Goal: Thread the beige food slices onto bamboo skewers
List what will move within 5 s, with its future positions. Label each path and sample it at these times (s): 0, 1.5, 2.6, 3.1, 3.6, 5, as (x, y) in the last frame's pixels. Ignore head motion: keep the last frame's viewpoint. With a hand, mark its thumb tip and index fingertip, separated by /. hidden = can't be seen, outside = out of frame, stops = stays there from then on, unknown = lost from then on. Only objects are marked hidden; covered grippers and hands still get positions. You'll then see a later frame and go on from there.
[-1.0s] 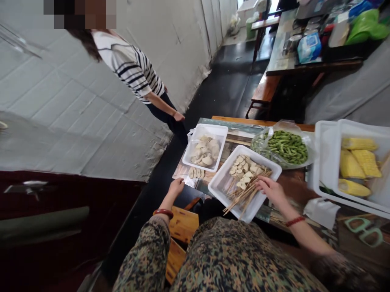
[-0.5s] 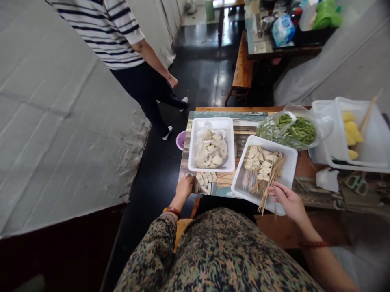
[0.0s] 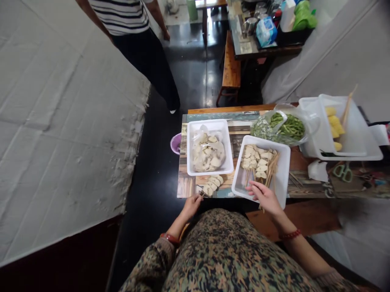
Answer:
bunch of skewers threaded with beige slices: (212, 186) (261, 140) (247, 160) (255, 153) (252, 155) (250, 160)
left hand: (202, 197)/(202, 203) (267, 165)/(262, 165) (256, 150)/(252, 152) (247, 142)/(247, 144) (228, 154)/(226, 157) (209, 164)/(209, 165)
right hand: (251, 187)/(248, 184) (273, 160)/(265, 160) (254, 178)/(248, 181) (264, 168)/(258, 170) (254, 164)/(250, 166) unknown

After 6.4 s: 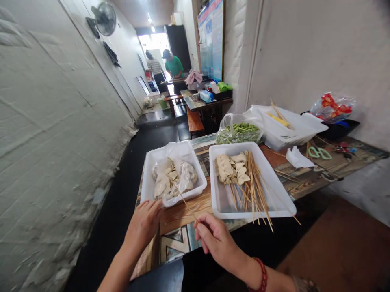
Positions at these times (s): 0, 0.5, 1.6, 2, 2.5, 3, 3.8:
single bamboo skewer: (194, 217) (162, 216) (197, 218) (196, 229) (202, 242) (209, 228) (207, 248)
beige food slice: hidden hidden hidden (160, 198) (155, 198) (173, 192) (172, 207)
left hand: (162, 209)/(164, 208) (167, 224)/(172, 218) (155, 203)/(163, 200) (159, 203)/(165, 201) (154, 198)/(153, 198) (171, 194)/(167, 189) (174, 209)/(168, 203)
right hand: (197, 222)/(196, 232) (179, 231)/(176, 237) (203, 234)/(199, 242) (202, 246)/(200, 255) (203, 247)/(201, 256) (213, 235)/(204, 232) (215, 253)/(202, 247)

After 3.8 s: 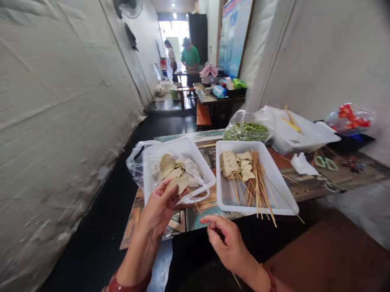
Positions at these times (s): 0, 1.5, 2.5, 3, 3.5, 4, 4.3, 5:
beige food slice: (179, 184) (179, 188) (186, 180) (187, 176) (184, 180) (184, 184) stops
left hand: (181, 186)/(176, 181) (178, 189)/(175, 182) (184, 181)/(180, 174) (186, 176)/(182, 171) (184, 180)/(180, 173) (183, 185)/(178, 176) stops
right hand: (213, 230)/(202, 224) (207, 231)/(196, 219) (216, 229)/(210, 250) unknown

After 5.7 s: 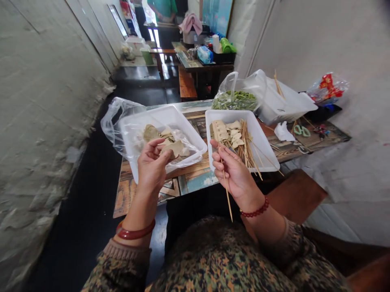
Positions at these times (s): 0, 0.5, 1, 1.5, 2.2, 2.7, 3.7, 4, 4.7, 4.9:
single bamboo skewer: (224, 175) (244, 178) (226, 192) (206, 192) (202, 191) stops
beige food slice: (173, 149) (172, 151) (172, 152) (175, 156) (170, 158) (169, 158) (176, 155) (177, 154) (174, 155) (174, 156)
left hand: (174, 150)/(164, 142) (171, 152)/(163, 142) (170, 153)/(161, 142) (173, 159)/(162, 149) (168, 159)/(156, 149) (169, 160)/(157, 150) (174, 156)/(162, 145) (174, 157)/(163, 146) (173, 160)/(159, 149) (175, 161)/(158, 148)
right hand: (217, 149)/(213, 143) (248, 178)/(240, 179) (219, 188)/(209, 186) (206, 195)/(196, 189) (206, 197)/(195, 187) (205, 196)/(194, 186) (210, 193)/(197, 183) (210, 195)/(197, 184) (207, 196)/(196, 186) (206, 196)/(196, 186)

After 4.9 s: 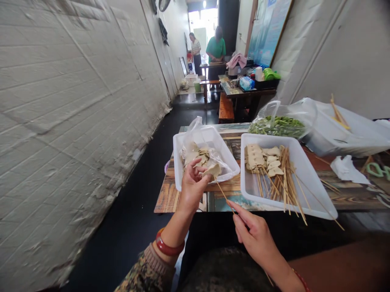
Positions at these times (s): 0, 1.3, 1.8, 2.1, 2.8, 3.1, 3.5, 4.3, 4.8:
beige food slice: (212, 170) (213, 169) (217, 168) (220, 169) (220, 168) (219, 168) (218, 168) (215, 171) (214, 171)
left hand: (213, 174)/(201, 160) (213, 171)/(208, 163) (217, 170)/(211, 160) (221, 168)/(214, 159) (221, 168)/(216, 159) (219, 168)/(214, 160) (218, 168)/(213, 160) (217, 175)/(212, 163) (218, 178)/(212, 163)

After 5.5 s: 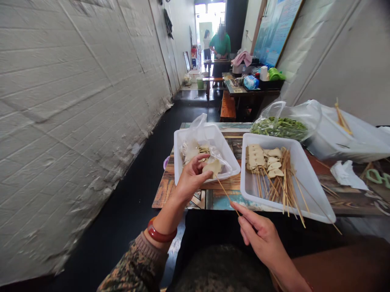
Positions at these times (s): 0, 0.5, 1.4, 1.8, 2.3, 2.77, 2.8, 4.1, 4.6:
beige food slice: (212, 168) (213, 167) (216, 169) (215, 169) (216, 174) (221, 173) stops
left hand: (215, 172)/(211, 157) (217, 174)/(212, 156) (221, 176)/(216, 156) (220, 176)/(215, 156) (219, 181)/(221, 157) (219, 177)/(220, 162) (219, 176)/(220, 164) (224, 173)/(218, 177) (224, 172)/(217, 178)

